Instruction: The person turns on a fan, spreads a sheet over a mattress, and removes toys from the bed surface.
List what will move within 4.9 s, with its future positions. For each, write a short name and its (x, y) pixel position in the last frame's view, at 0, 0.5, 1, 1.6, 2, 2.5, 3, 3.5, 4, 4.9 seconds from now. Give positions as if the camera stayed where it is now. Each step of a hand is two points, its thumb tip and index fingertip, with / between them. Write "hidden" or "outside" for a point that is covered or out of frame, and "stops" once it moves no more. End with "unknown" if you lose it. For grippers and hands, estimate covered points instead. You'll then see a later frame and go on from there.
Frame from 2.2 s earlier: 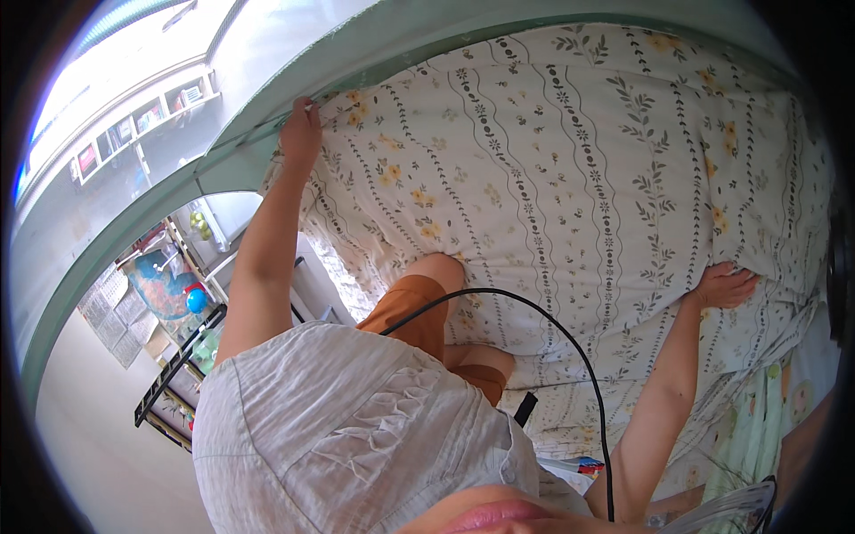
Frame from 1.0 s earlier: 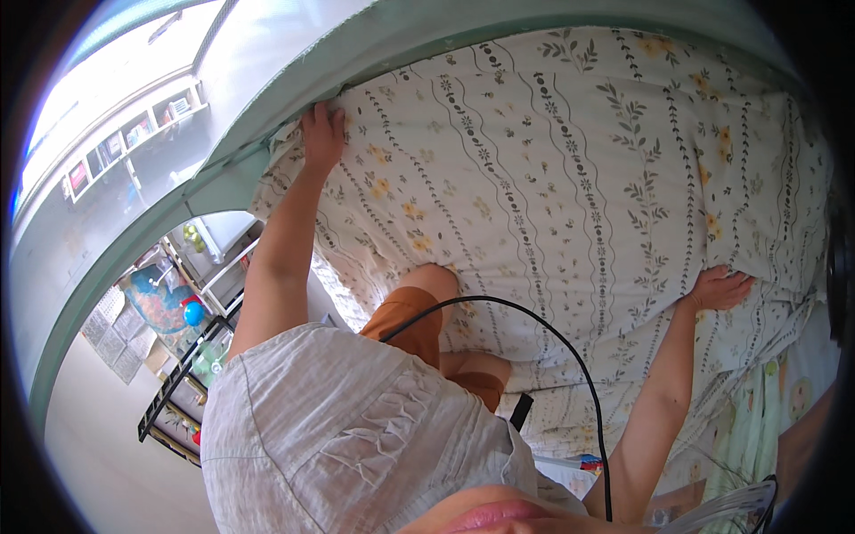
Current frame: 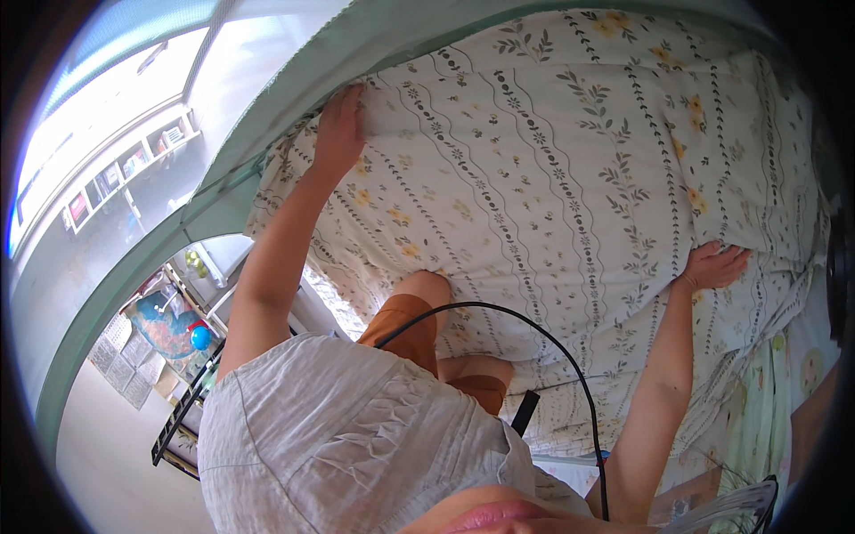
white floral bed sheet: (548, 240) (567, 242) (590, 242) (600, 247) (598, 245) (603, 250) (625, 250) (646, 261) (624, 256) (643, 263)
left hand: (363, 110)/(360, 90) (414, 93)/(392, 79) (444, 62)/(442, 45) (444, 62)/(439, 58) (502, 38)/(500, 28) (537, 55)/(516, 34) (638, 25)/(640, 9) (668, 5)/outside (680, 45)/(652, 24) (710, 43)/(717, 30)
right hand: (720, 240)/(739, 242) (717, 239)/(737, 240) (715, 239)/(736, 240) (715, 239)/(736, 240) (713, 239)/(735, 240) (710, 237)/(732, 238) (709, 238)/(730, 239) stops

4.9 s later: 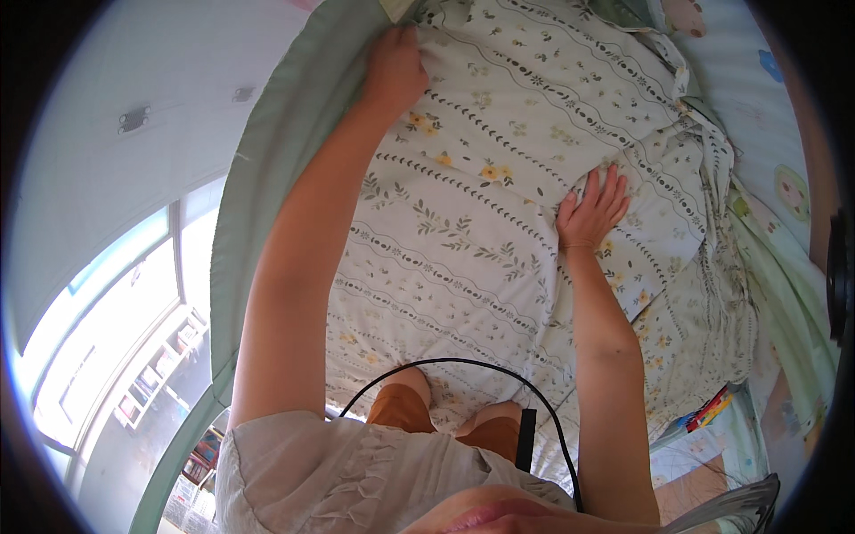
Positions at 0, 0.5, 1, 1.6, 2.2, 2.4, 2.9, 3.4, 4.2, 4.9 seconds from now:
white floral bed sheet: (514, 267) (521, 269) (528, 262) (533, 256) (531, 253) (546, 256) (539, 253) (519, 259) (523, 256) (513, 258)
left hand: (421, 50)/(418, 29) (446, 25)/(434, 18) outside outside outside outside outside outside outside outside

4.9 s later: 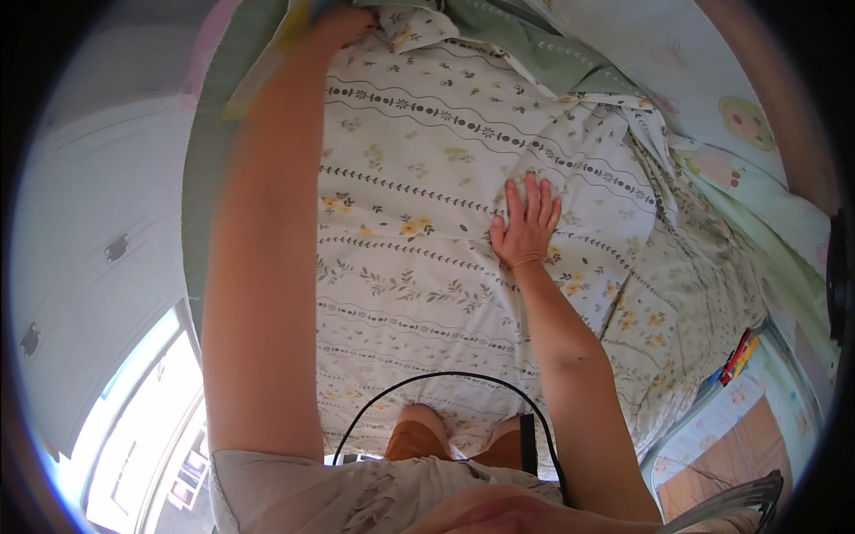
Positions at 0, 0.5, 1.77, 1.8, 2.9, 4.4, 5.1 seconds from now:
white floral bed sheet: (474, 287) (483, 287) (472, 293) (473, 292) (490, 290) (557, 326) (557, 326)
light green cartoon curtain: (761, 220) (761, 220) (761, 220) (761, 220) (761, 220) (793, 287) (774, 359)
left hand: (368, 26)/(359, 32) (362, 31)/(365, 30) (343, 68)/(322, 80) (343, 66)/(323, 79) (449, 26)/outside (491, 188)/(498, 153) (486, 187)/(491, 152)

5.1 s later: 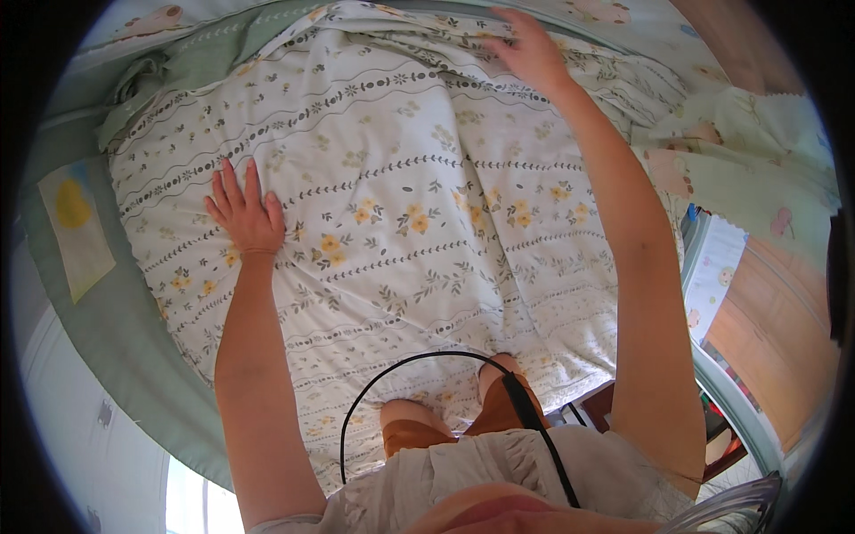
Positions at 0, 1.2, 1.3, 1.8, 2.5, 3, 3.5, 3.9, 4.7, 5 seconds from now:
white floral bed sheet: (434, 267) (418, 259) (416, 257) (403, 255) (400, 257) (394, 256) (381, 264) (371, 269) (350, 285) (354, 286)
light green cartoon curtain: (741, 160) (746, 81) (737, 76) (689, 76) stops
right hand: (504, 38)/(510, 22) (636, 29)/(654, 34) (621, 37)/(641, 41) (407, 16)/outside outside (332, 31)/(322, 14) (240, 42)/(227, 27) (210, 45)/(237, 37) (147, 105)/(156, 85) (143, 88)/(156, 69)

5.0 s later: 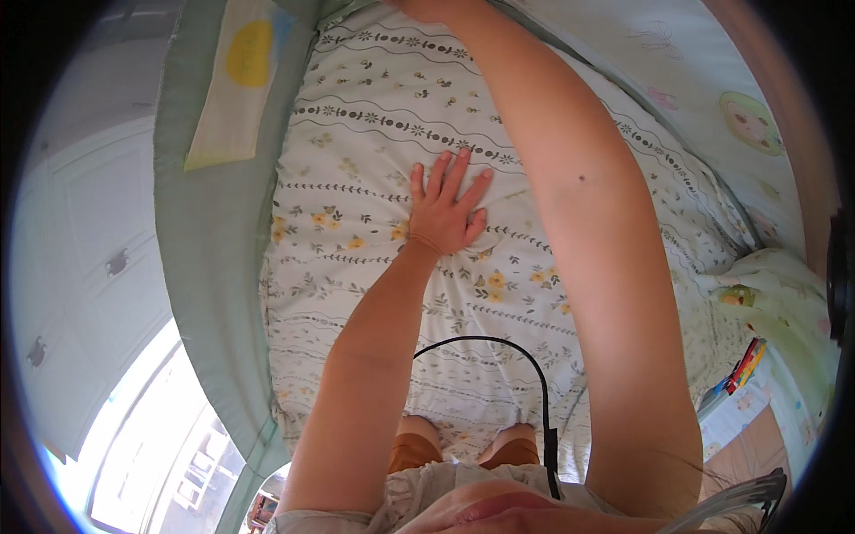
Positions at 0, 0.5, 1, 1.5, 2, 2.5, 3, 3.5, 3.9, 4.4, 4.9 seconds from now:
white floral bed sheet: (468, 314) (468, 308) (498, 297) (498, 297) (498, 297) (648, 420) (671, 406) (709, 405) (714, 401) (711, 401) (703, 432)
left hand: (478, 209)/(484, 174) (472, 211)/(481, 175) (470, 199)/(480, 163) (480, 225)/(478, 185) (578, 347)/(608, 308) (555, 326)/(584, 286) (545, 344)/(551, 305) (685, 325)/(688, 315) (676, 335)/(674, 325) (673, 327)/(671, 316) (705, 361)/(699, 337)
right hand: outside (415, 11)/outside (652, 321)/(675, 317) (630, 339)/(653, 339) (634, 341)/(653, 338) (690, 383)/(700, 386) (695, 387)/(697, 392) (685, 387)/(688, 393) (688, 388)/(690, 395) (687, 389)/(690, 394) (685, 402)/(687, 398)

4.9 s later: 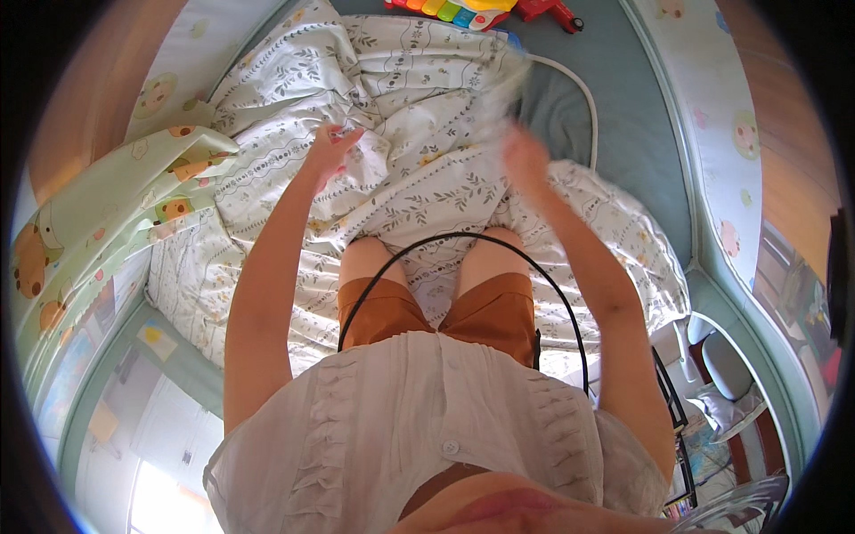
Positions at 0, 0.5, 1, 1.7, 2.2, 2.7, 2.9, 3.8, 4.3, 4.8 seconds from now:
white floral bed sheet: (407, 207) (332, 222) (276, 241) (225, 321) (225, 321) (225, 321) (225, 321) (306, 186) (261, 207) (244, 234)
blue melodica with white tube: (509, 43) (509, 43) (412, 97) (238, 273) (184, 331) (235, 329) stops
yellow toy drum piano: (454, 8) (454, 8) (454, 8) (454, 8) (454, 8) (454, 8) outside (207, 238) stops
red toy truck: (550, 11) (550, 11) (550, 11) (550, 11) (550, 11) (550, 11) (550, 11) (550, 11) (403, 23) (238, 264)
left hand: (363, 128)/(344, 127) (366, 174)/(360, 171) (378, 172)/(372, 170) (238, 281)/(251, 258) (185, 348)/(191, 321) (262, 254)/(270, 245) (332, 173)/(328, 163) (382, 153)/(360, 150) (384, 150)/(365, 146) (392, 140)/(366, 124)
right hand: (505, 153)/(505, 144) (497, 75)/(520, 30) (511, 189)/(528, 148) (320, 231)/(294, 209) (402, 175)/(411, 173) (513, 2)/(514, 22) outside/(493, 14) (380, 35)/outside (365, 23)/(397, 1) (517, 155)/(530, 148)

